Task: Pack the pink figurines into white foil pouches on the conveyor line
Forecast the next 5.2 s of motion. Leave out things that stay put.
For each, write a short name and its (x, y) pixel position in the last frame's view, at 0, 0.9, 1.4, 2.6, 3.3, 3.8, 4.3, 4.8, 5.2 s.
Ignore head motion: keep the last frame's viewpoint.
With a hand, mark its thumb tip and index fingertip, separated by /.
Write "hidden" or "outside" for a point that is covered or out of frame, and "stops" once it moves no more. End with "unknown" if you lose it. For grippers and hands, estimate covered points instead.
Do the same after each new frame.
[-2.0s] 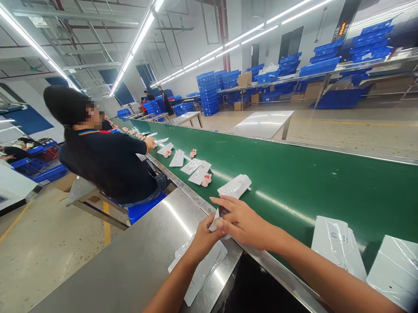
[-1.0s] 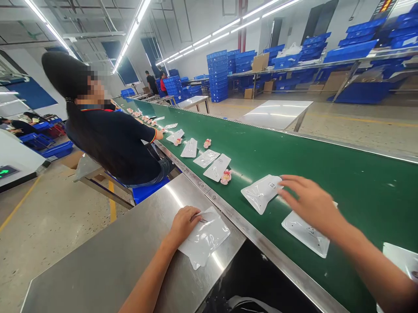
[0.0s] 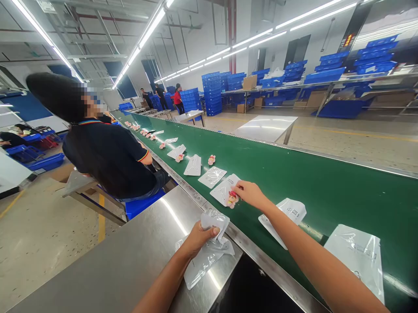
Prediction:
white foil pouch: (214, 224) (238, 240) (292, 227) outside stops
white foil pouch: (212, 177) (212, 177) (212, 177) (245, 201) (263, 191) (274, 210) (276, 211) (313, 227) (369, 255)
pink figurine: (212, 160) (212, 160) (212, 160) (212, 160) (212, 160) (212, 160) (279, 191) (291, 201) hidden
left hand: (219, 230)/(218, 232) (245, 250)/(246, 241) (203, 236)/(200, 234) (206, 225)/(202, 208) (251, 197)/(238, 185) (260, 211)/(244, 190) (264, 209)/(264, 211) (294, 228)/(288, 223) (327, 255)/(319, 243)
right hand: (232, 188)/(236, 195) (238, 244)/(237, 249) (293, 202)/(296, 201) (248, 197)/(249, 192) (268, 195)/(269, 207) (274, 211)/(276, 218) (279, 176)/(282, 185) (313, 189)/(307, 197) (329, 246)/(311, 239)

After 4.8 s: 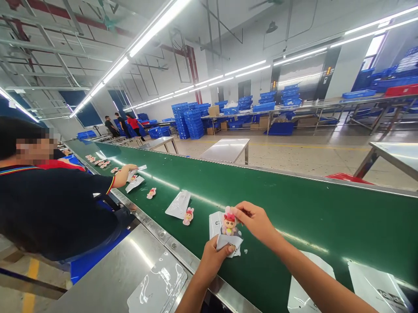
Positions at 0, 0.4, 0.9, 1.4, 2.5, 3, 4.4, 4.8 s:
white foil pouch: (229, 244) (240, 262) (274, 267) (315, 273) (315, 273) (315, 273) hidden hidden
white foil pouch: (157, 285) (157, 285) (160, 290) (152, 289) (205, 270) (211, 275) (228, 245) (228, 245)
pink figurine: (188, 216) (188, 216) (188, 216) (188, 216) (214, 230) hidden hidden hidden
white foil pouch: hidden hidden hidden (155, 278) (155, 278) (155, 278) (153, 290) (162, 287)
left hand: (233, 245)/(233, 241) (251, 264)/(250, 254) (167, 259)/(162, 249) (148, 264)/(151, 263) (211, 278)/(209, 278) (221, 284)/(220, 271) (161, 271)/(157, 272) (175, 294)/(180, 283)
right hand: (235, 209)/(236, 216) (246, 257)/(239, 253) unknown

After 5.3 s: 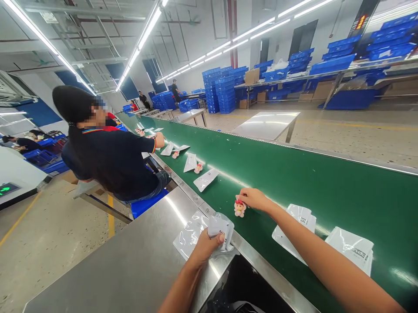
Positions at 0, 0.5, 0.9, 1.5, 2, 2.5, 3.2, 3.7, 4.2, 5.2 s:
white foil pouch: (221, 230) (229, 234) (230, 237) (284, 225) (301, 236) (301, 236) (301, 236) (301, 236) (301, 236) hidden
pink figurine: (240, 207) (241, 219) hidden hidden hidden hidden hidden hidden hidden hidden
white foil pouch: (189, 237) (189, 237) (189, 237) (198, 236) (196, 237) (213, 244) (216, 226) (227, 227) (241, 243) hidden
pink figurine: (199, 167) (199, 167) (199, 167) (199, 167) (199, 167) (199, 167) (233, 195) (231, 201) hidden hidden
left hand: (225, 236)/(225, 234) (232, 239)/(228, 232) (244, 244)/(241, 239) (192, 225)/(190, 225) (194, 231)/(196, 215) (210, 237)/(209, 226) (220, 225)/(222, 222) (231, 232)/(226, 223) (241, 239)/(238, 230) (211, 175)/(213, 175)
right hand: (238, 194)/(242, 200) (231, 209)/(235, 217) (230, 243)/(233, 244) (281, 198)/(288, 200) (224, 215)/(222, 206) (221, 232)/(225, 234) (232, 186)/(237, 190) (235, 190)/(239, 198) (235, 216)/(238, 223) unknown

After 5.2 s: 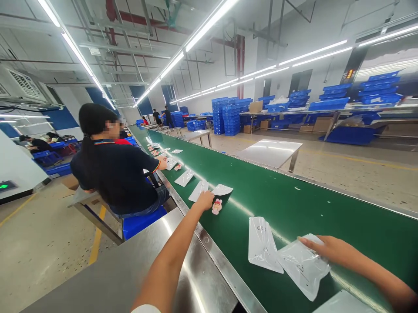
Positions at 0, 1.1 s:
white foil pouch: (222, 190) (228, 262)
left hand: (214, 201)/(215, 200) (220, 244)/(225, 237)

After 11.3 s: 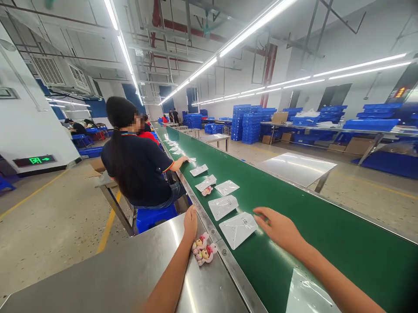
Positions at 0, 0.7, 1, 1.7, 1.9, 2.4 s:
white foil pouch: (227, 187) (231, 187) (223, 190) (195, 202) (199, 210) (192, 210)
pink figurine: (207, 190) (207, 190) (207, 190) (216, 205) (219, 209) (224, 218)
right hand: (258, 217)/(255, 214) (220, 194)/(223, 191) unknown

